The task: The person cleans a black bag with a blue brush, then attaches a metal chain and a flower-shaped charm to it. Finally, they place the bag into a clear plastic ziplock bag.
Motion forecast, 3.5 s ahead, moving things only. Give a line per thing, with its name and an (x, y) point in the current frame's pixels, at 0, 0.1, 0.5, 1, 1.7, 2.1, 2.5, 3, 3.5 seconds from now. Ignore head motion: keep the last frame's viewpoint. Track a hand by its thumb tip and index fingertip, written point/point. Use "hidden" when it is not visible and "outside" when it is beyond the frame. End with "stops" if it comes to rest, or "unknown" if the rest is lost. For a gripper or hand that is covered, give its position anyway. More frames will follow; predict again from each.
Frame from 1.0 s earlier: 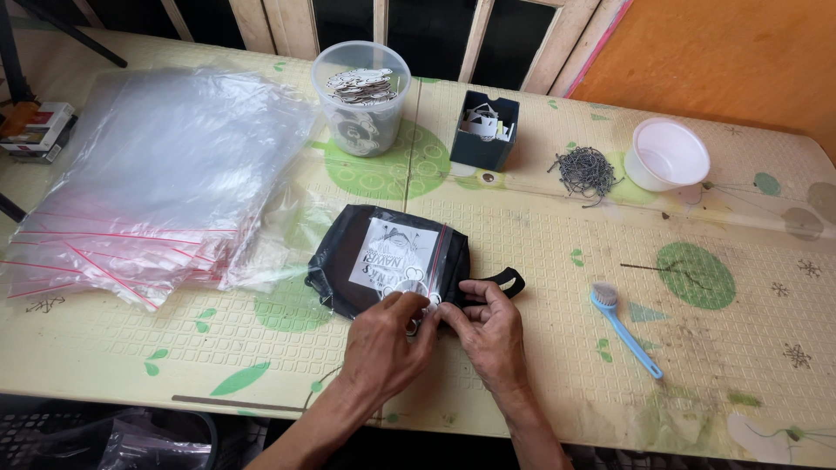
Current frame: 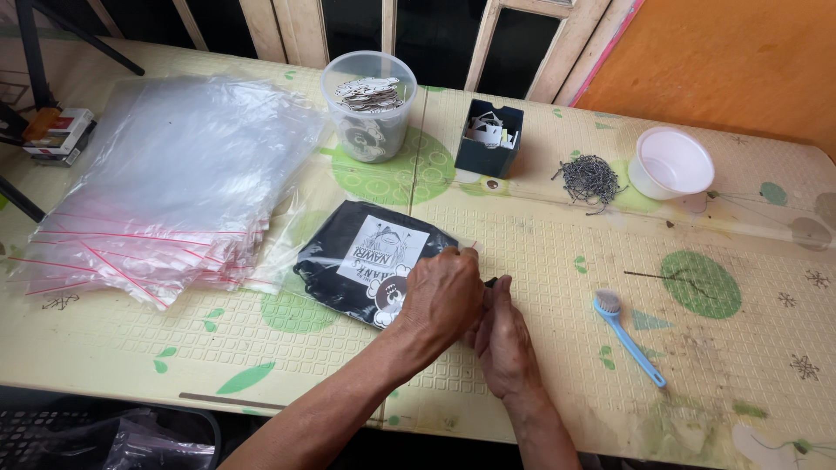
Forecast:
black bag with white label and charm: (379, 265) (374, 263) (374, 245) (382, 248) (377, 244) (373, 239) (373, 239) (376, 242) (378, 245)
clear ziplock bag with red seal: (375, 264) (376, 264) (382, 251) (393, 259) (386, 252) stops
left hand: (459, 273)/(463, 281) (466, 282)/(468, 283) (486, 275)/(477, 261) (310, 236)/(311, 233) (308, 242)/(305, 228) stops
right hand: (511, 279)/(484, 320) (514, 271)/(459, 288) (512, 259)/(457, 277) (471, 263)/(457, 276) (429, 246)/(427, 250) (416, 250)/(448, 246) (412, 251)/(421, 233) (429, 225)/(407, 238) (436, 240)/(442, 258)

